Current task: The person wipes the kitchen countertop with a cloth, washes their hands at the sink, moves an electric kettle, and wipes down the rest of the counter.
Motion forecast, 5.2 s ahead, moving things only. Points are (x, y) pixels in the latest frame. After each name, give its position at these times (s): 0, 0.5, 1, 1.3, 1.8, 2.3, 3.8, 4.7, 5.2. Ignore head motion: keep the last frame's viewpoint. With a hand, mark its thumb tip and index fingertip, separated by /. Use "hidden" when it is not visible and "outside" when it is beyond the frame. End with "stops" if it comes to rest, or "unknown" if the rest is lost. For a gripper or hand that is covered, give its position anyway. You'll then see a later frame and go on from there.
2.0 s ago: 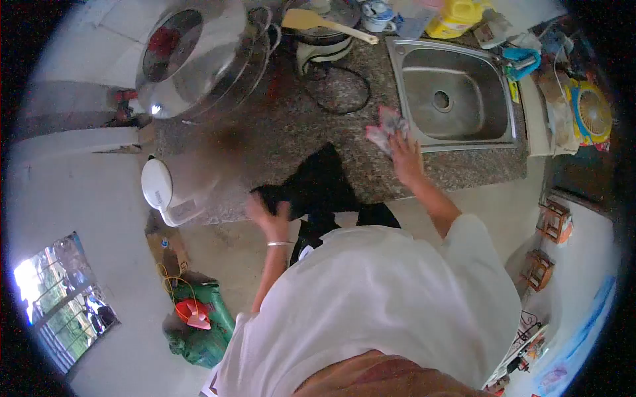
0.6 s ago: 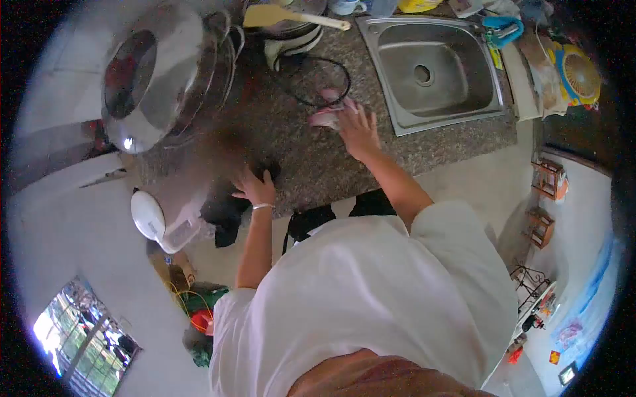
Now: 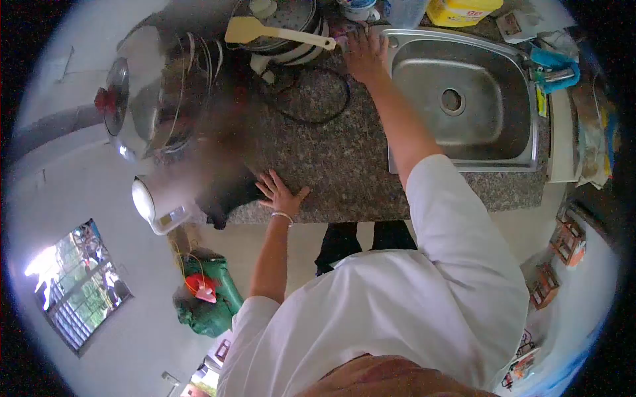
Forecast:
pink and white cloth: (354, 40) (360, 109) (482, 184) (487, 183) (542, 171) (538, 117) (564, 98) (538, 119) (526, 187)
left hand: (309, 190)/(269, 170) (309, 189)/(270, 170) (335, 201)/(306, 185) (420, 203)/(396, 178) (440, 176)/(400, 156) (438, 177)/(399, 156) (429, 178)/(393, 158) (449, 178)/(407, 160) (449, 184)/(410, 162)
right hand: (346, 52)/(352, 33) (354, 142)/(368, 112) (476, 198)/(488, 187) (462, 188)/(478, 175) (531, 178)/(542, 168) (533, 128)/(541, 116) (561, 101)/(565, 94) (531, 123)/(536, 107) (512, 196)/(525, 181)

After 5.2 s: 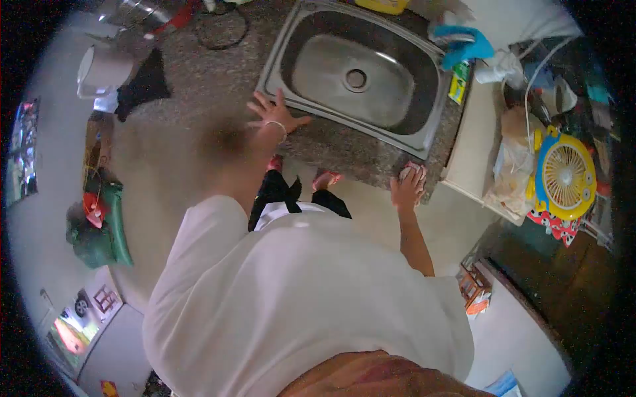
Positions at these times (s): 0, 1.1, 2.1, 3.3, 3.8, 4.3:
pink and white cloth: (412, 175) (296, 145) (141, 112) (435, 161) (447, 131) (432, 168)
left hand: (309, 121)/(278, 90) (207, 118)/(183, 106) (229, 246)/(228, 245) (292, 138)/(269, 115) (299, 145)/(271, 118) (297, 147)/(271, 118)
right hand: (393, 179)/(413, 169) (285, 168)/(289, 144) (147, 132)/(138, 118) (415, 154)/(436, 151) (431, 121)/(451, 116) (457, 108)/(463, 111)

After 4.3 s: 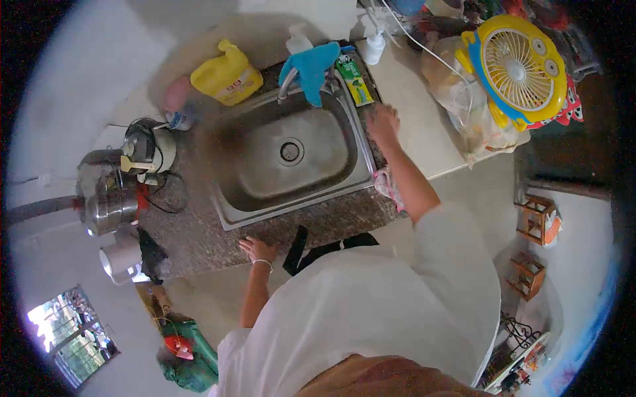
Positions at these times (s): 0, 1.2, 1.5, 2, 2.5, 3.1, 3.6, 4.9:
pink and white cloth: (388, 187) (389, 181) (378, 142) (350, 68) (376, 152) (284, 229) (257, 234) hidden
right hand: (368, 115)/(376, 110) (384, 197)/(392, 177) (358, 162)/(372, 140) (348, 85)/(344, 69) (385, 174)/(374, 153) (307, 233)/(293, 234) (281, 227)/(271, 229) (331, 83)/(331, 83)

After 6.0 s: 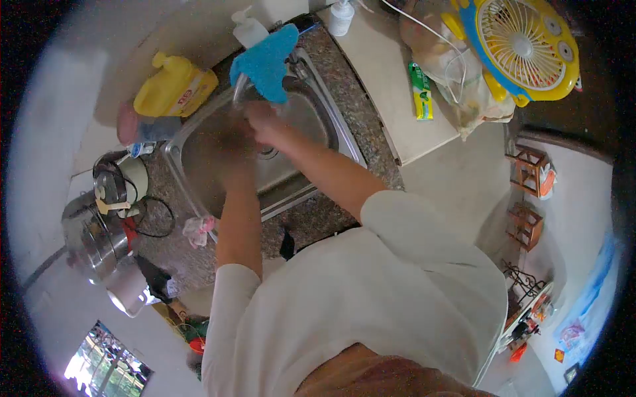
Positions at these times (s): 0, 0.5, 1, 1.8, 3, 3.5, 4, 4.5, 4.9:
pink and white cloth: (199, 230) (199, 230) (199, 230) (199, 230) (199, 230) (190, 248) (248, 253) (340, 212) (353, 136)
left hand: (231, 117)/(245, 105) (260, 101)/(269, 93) (247, 104)/(252, 100) (243, 99)/(259, 95) (268, 163)/(255, 150) (213, 227)/(199, 225) (289, 250)/(268, 241) (274, 246)/(249, 238) (279, 237)/(247, 232)
right hand: (247, 125)/(247, 114) (260, 108)/(262, 96) (247, 123)/(248, 109) (249, 124)/(249, 110) (291, 77)/(298, 65) (321, 154)/(320, 148) (294, 225)/(288, 215) (338, 220)/(335, 209) (342, 143)/(341, 130)

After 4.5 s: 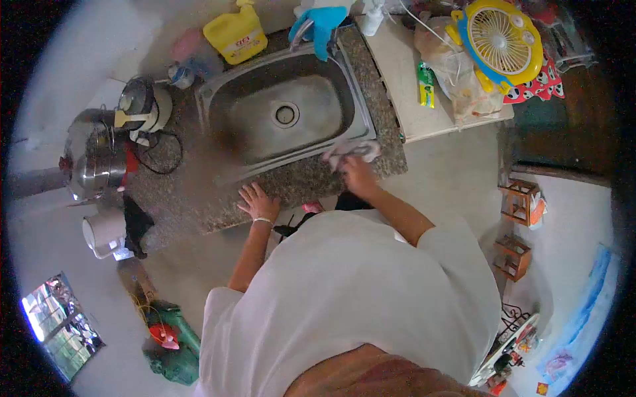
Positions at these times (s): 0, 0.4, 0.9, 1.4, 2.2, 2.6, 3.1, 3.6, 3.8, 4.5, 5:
pink and white cloth: (353, 153) (372, 92) (359, 37) (407, 64) (388, 22) (402, 39) (416, 103) (414, 110) (414, 110) (417, 64) (449, 114)
green and yellow packet: (425, 84) (425, 84) (425, 84) (425, 84) (425, 84) (425, 84) (425, 84) (421, 73) (398, 52) stops
right hand: (346, 176)/(344, 165) (359, 108)/(361, 97) (342, 55)/(344, 45) (406, 84)/(405, 73) (378, 26)/(381, 22) (390, 53)/(393, 43) (399, 126)/(405, 110) (416, 90)/(425, 86) (391, 83)/(397, 70) (405, 70)/(407, 62) (437, 127)/(437, 119)

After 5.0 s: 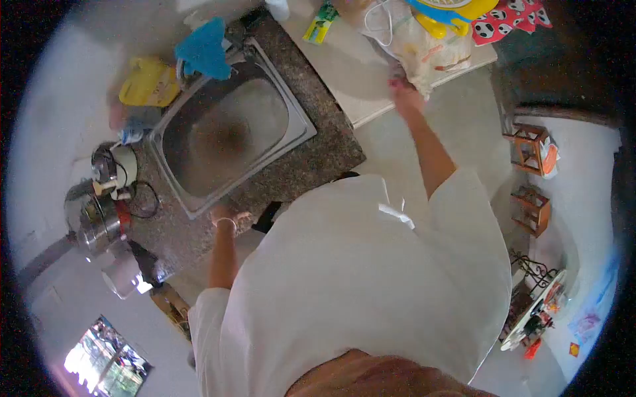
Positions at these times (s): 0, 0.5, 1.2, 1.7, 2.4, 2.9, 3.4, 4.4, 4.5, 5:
pink and white cloth: (400, 79) (350, 97) (330, 131) (325, 160) (220, 223) (217, 230) (157, 268) (136, 172) (144, 188) (141, 224)
left hand: (249, 215)/(223, 202) (249, 219)/(228, 203) (244, 217)/(215, 208) (236, 219)/(217, 213) (273, 278)/(269, 280) (288, 287)/(286, 288) (194, 283)/(185, 287) unknown
right hand: (393, 96)/(392, 87) (343, 110)/(336, 100) (340, 156)/(324, 146) (341, 172)/(331, 167) (245, 228)/(237, 227) (251, 232)/(241, 234) (178, 276)/(176, 274) (152, 172)/(143, 165) (162, 188)/(152, 181) (156, 235)/(147, 223)

